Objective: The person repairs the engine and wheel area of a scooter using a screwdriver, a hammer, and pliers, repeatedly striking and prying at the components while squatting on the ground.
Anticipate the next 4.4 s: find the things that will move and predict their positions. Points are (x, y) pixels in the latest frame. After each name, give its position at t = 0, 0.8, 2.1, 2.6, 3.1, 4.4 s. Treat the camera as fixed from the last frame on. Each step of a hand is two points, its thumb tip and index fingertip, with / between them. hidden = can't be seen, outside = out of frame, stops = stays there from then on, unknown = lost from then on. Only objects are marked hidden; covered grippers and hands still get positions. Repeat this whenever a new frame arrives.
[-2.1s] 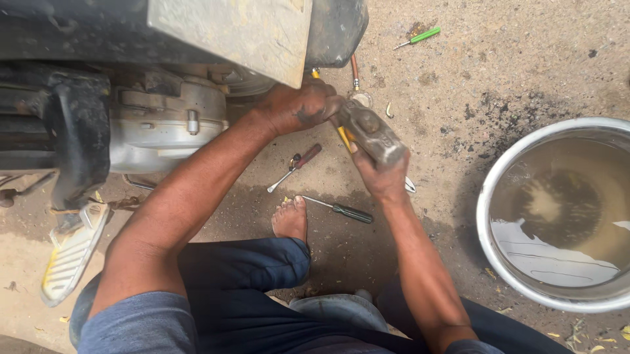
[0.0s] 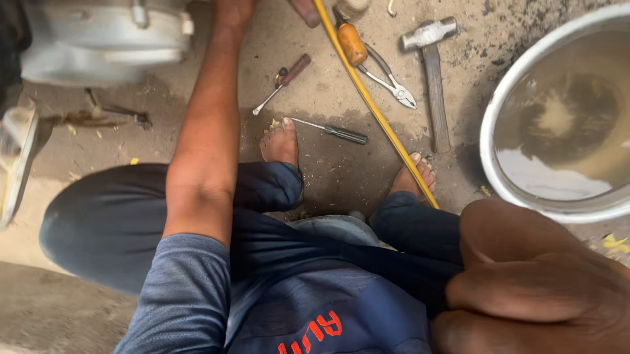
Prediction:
red-handled flat screwdriver: (303, 10) (311, 2) outside (332, 2) hidden hidden
left hand: outside (285, 4)/outside (279, 12)/outside outside outside (281, 5)/outside
right hand: (408, 329)/(419, 266) (312, 2)/outside outside (336, 19)/(338, 16) (351, 2)/(354, 5) outside

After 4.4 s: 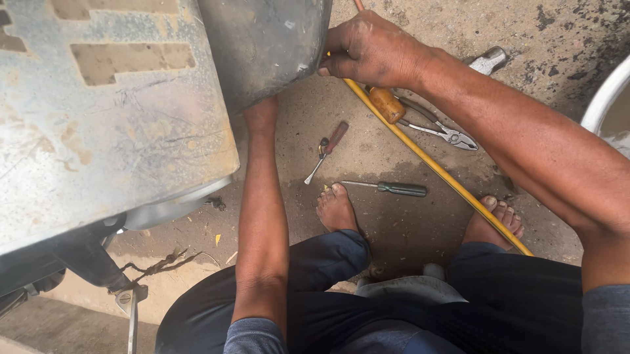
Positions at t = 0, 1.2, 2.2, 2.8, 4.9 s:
wooden-handled hammer: (492, 71) (492, 71) (492, 71) (482, 103) (427, 82)
red-handled flat screwdriver: hidden hidden (328, 85) (357, 87) (333, 163)
left hand: (271, 76)/(264, 68) (265, 76)/(262, 69) (344, 105)/(349, 82) (348, 80)/(349, 71) (336, 83)/(340, 84)
right hand: (326, 71)/(328, 62) (315, 76)/(328, 73) (343, 47)/(330, 61) (457, 98)/(491, 82) (422, 55)/(442, 45)

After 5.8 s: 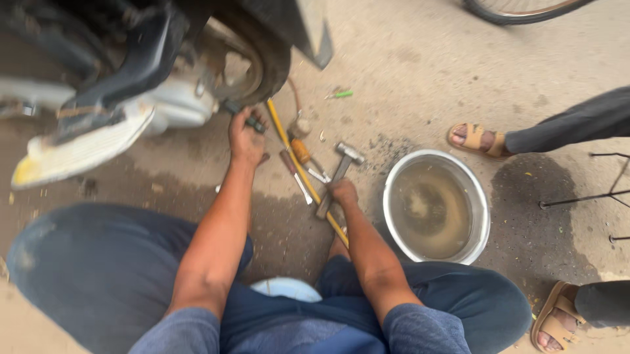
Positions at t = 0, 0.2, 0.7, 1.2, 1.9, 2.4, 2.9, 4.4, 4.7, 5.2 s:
wooden-handled hammer: (338, 177) (340, 171) (344, 176) (352, 172) (275, 109) (297, 94) (282, 139) (308, 130) (307, 132) (309, 135)
dark green-handled screwdriver: (249, 120) (248, 98) (208, 92) (201, 88) (211, 98) (231, 113) (247, 107) (254, 104) stops
left hand: (246, 109)/(251, 109) (269, 102)/(261, 92) (244, 86)/(232, 76) (239, 79)/(232, 74) (247, 87)/(237, 82) (258, 100)/(245, 88) (270, 108)/(261, 93) (269, 112)/(266, 95) (269, 111)/(266, 93) (274, 105)/(265, 97)
right hand: (325, 183)/(335, 188) (332, 176)/(341, 185) (335, 183)/(347, 190) (352, 175)/(351, 176) (300, 135)/(310, 121) (318, 114)/(332, 110) (300, 150)/(306, 140) (314, 143)/(320, 142) (312, 145)/(318, 146) (311, 149)/(318, 143)

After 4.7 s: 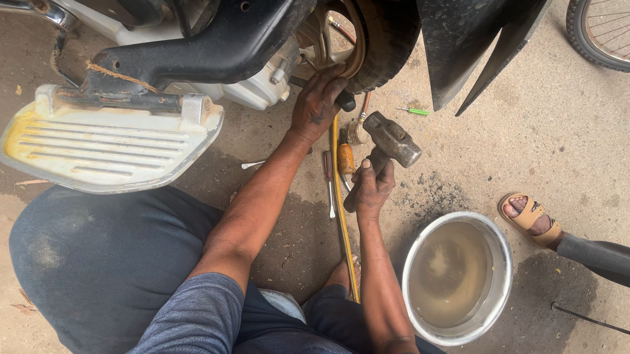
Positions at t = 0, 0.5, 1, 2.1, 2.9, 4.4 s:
wooden-handled hammer: (380, 157) (381, 163) (372, 160) (383, 161) (400, 154) (389, 165)
left hand: (335, 98)/(344, 80) (343, 95)/(340, 84) (341, 91)/(339, 88) (340, 85)/(338, 81) (337, 80)/(340, 82) (344, 88)/(345, 82)
right hand: (366, 160)/(369, 161) (365, 165)/(371, 158) (356, 163)/(361, 155) (368, 162)/(373, 158) (382, 156)/(385, 152) (375, 164)/(380, 157)

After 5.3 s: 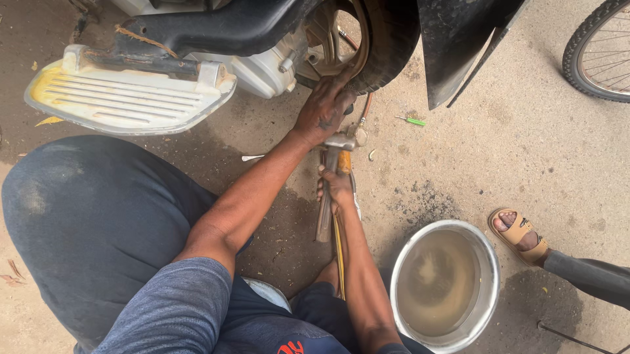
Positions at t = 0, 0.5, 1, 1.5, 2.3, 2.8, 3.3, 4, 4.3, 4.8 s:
wooden-handled hammer: (331, 177) (316, 184) (303, 185) (345, 146) (361, 117) (347, 127) (339, 130) (332, 140) (326, 145) (288, 182)
dark green-handled screwdriver: (345, 105) (337, 103) (321, 59) (306, 33) (308, 42) (312, 59) (301, 71) (300, 97) (297, 96) (311, 125)
left hand: (344, 101)/(345, 98) (339, 101)/(344, 95) (336, 66)/(331, 48) (326, 41)/(317, 28) (329, 68)/(322, 53) (324, 70)/(322, 59) (314, 80)/(316, 71) (311, 104)/(310, 95) (303, 99)/(308, 89) (320, 135)/(320, 117)
right hand: (323, 167)/(324, 169) (305, 179)/(311, 179) (295, 181)/(304, 175) (328, 151)/(331, 146) (334, 117)/(360, 110) (325, 132)/(341, 130) (321, 130)/(337, 132) (313, 148)/(322, 153) (308, 150)/(318, 152) (281, 165)/(286, 167)

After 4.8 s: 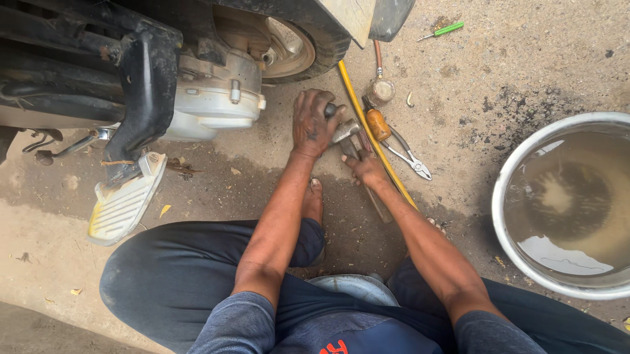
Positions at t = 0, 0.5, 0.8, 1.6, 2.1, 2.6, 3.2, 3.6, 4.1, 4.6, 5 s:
wooden-handled hammer: (359, 165) (393, 142) (393, 142) (393, 142) (393, 142) (393, 142) (393, 142) (393, 142) (393, 142) (393, 142) hidden
dark green-handled screwdriver: (330, 110) (349, 121) (330, 101) (305, 70) (333, 88) (362, 106) (365, 56) (372, 45) (362, 64) (365, 72) (349, 90)
left hand: (345, 111)/(331, 97) (314, 108)/(292, 74) (295, 116)/(295, 88) (270, 84)/(259, 60) (286, 85)/(276, 64) (306, 74)/(295, 57) (322, 42)/(308, 24) (316, 56)/(308, 42) (314, 59)/(306, 44) (312, 70)/(307, 51) (312, 74)/(310, 58)
right hand: (343, 155)/(355, 151) (346, 130)/(344, 122) (334, 118)/(334, 95) (314, 82)/(308, 71) (292, 64)/(290, 56) (362, 117)/(365, 100) (368, 67)/(368, 56) (375, 51)/(378, 51) (362, 74)/(364, 56) (366, 62)/(361, 66) (349, 67)/(342, 69)

